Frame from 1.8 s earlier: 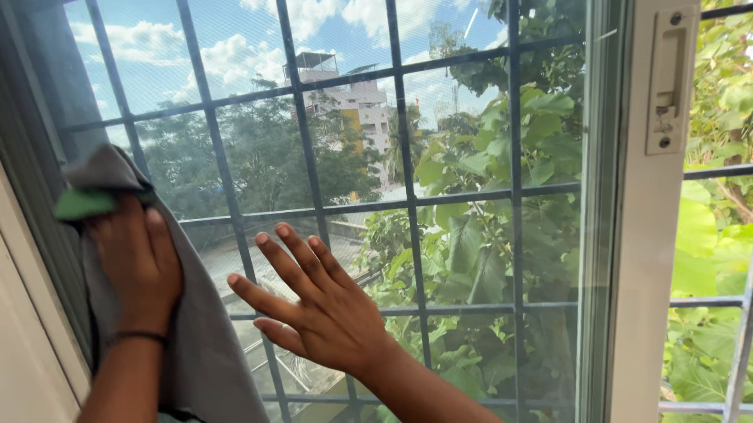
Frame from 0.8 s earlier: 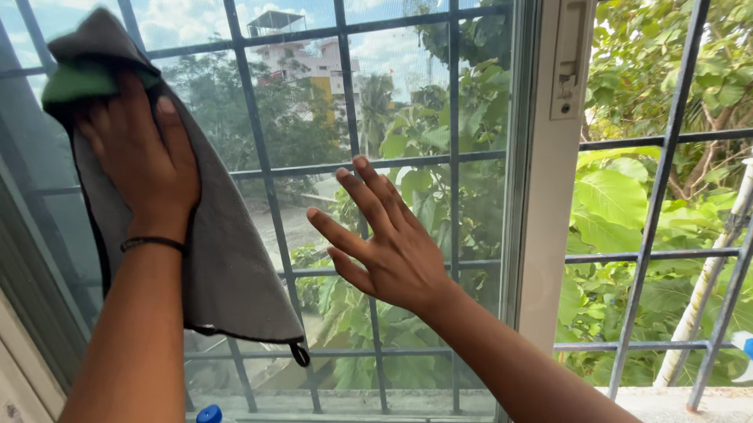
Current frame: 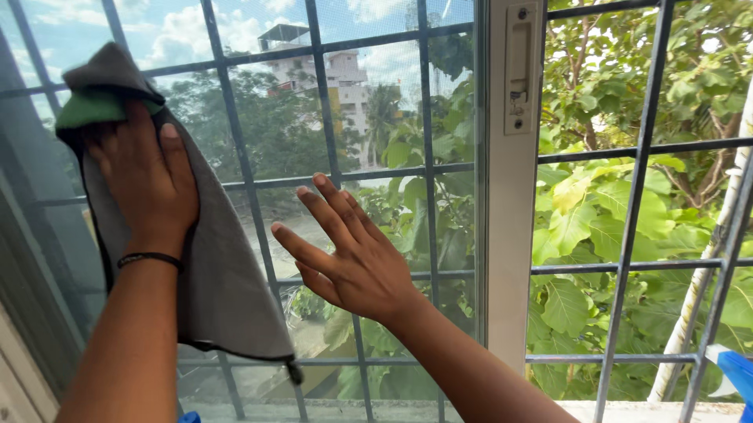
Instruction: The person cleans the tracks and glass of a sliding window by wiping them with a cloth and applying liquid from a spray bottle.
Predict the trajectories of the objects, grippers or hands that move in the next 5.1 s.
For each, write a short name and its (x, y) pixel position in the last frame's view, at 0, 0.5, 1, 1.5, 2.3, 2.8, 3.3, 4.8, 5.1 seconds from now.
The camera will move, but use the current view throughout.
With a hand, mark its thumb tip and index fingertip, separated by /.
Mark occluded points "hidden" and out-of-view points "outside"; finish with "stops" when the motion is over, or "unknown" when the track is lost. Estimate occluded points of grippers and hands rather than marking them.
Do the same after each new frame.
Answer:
grey and green cloth: (171, 217) (256, 205) (242, 214) (253, 205) (350, 192) (362, 266) (396, 209) (373, 271) (312, 281)
left hand: (170, 139)/(139, 110) (298, 135)/(282, 99) (265, 134)/(241, 99) (308, 142)/(296, 108) (391, 104)/(364, 70) (370, 181)/(340, 150) (424, 136)/(400, 105) (400, 211)/(374, 185) (335, 215)/(305, 195)
right hand: (299, 262)/(273, 230) (310, 261)/(277, 236) (311, 261)/(285, 232) (309, 241)/(296, 207) (482, 226)/(454, 179) (477, 237)/(467, 164) (462, 243)/(452, 171) (452, 241)/(446, 181) (445, 240)/(438, 178)

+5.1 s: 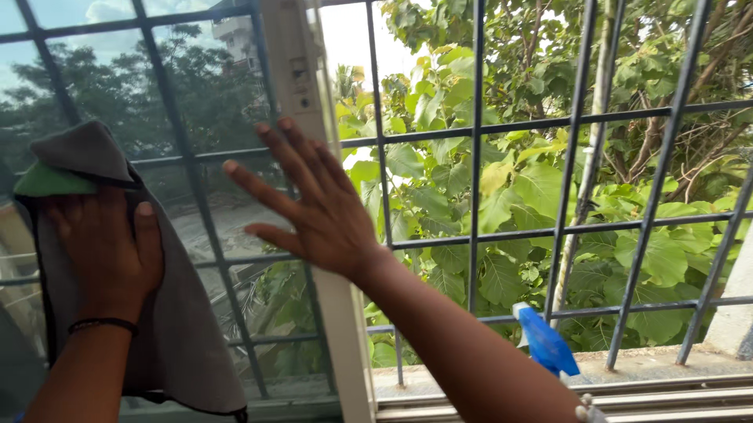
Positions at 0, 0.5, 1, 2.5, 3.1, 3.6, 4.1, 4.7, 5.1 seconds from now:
grey and green cloth: (124, 276) (145, 269) (113, 323) (17, 327) outside outside outside outside outside
left hand: (148, 206)/(119, 184) (189, 200)/(175, 165) (158, 264)/(141, 238) (39, 260)/(25, 240) outside outside outside outside outside
right hand: (244, 233)/(229, 168) (210, 218)/(191, 157) (112, 300)/(69, 249) outside outside outside outside outside outside

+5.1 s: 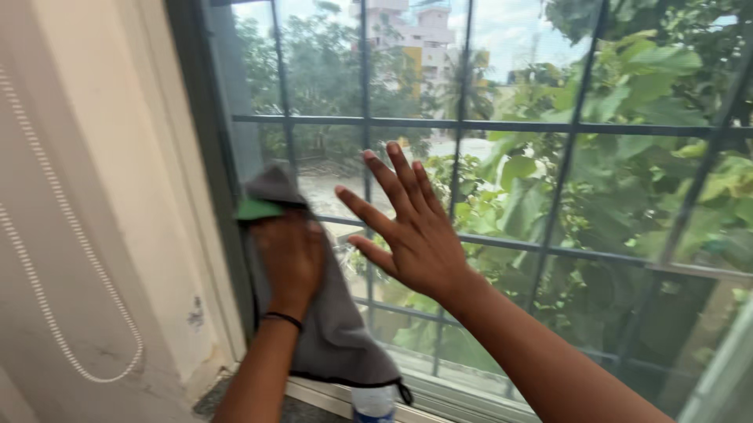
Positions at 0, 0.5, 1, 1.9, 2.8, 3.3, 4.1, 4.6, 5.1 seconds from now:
grey and green cloth: (308, 288) (261, 231) (219, 187) (225, 214) (229, 230) (259, 258) (282, 304) (263, 309) (269, 266)
left hand: (310, 225)/(289, 205) (259, 165)/(235, 141) (239, 132)/(216, 102) (235, 155)/(213, 128) (232, 182)/(201, 163) (283, 220)/(269, 194) (304, 267)/(294, 248) (271, 262)/(251, 239) (293, 231)/(278, 210)
right hand: (352, 241)/(339, 189) (347, 240)/(336, 189) (340, 239)/(329, 189) (338, 250)/(330, 200) (338, 247)/(331, 196) (340, 242)/(333, 192) (337, 237)/(329, 188) (342, 253)/(334, 205) (409, 278)/(406, 238)

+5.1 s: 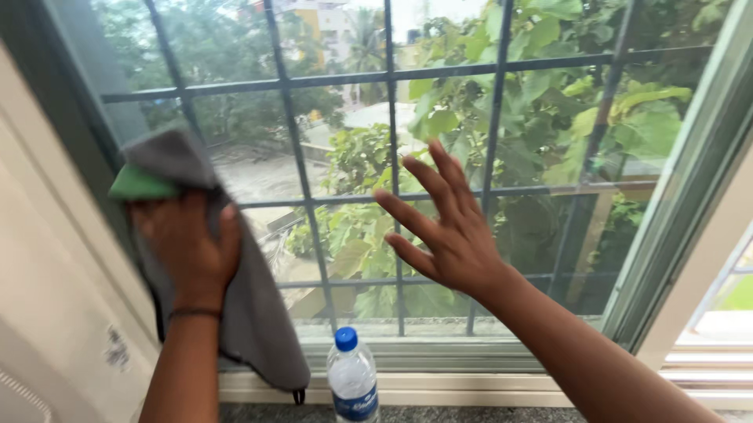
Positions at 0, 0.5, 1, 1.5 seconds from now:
grey and green cloth: (209, 258) (276, 255) (270, 236) (297, 299)
clear water bottle with blue cap: (352, 382) (352, 382) (352, 382) (496, 379)
left hand: (232, 211)/(205, 188) (324, 219)/(310, 197) (303, 190)/(285, 163) (327, 249)/(307, 222)
right hand: (385, 239)/(375, 195) (414, 265)/(404, 230) (355, 355)/(346, 331) (497, 371)/(477, 354)

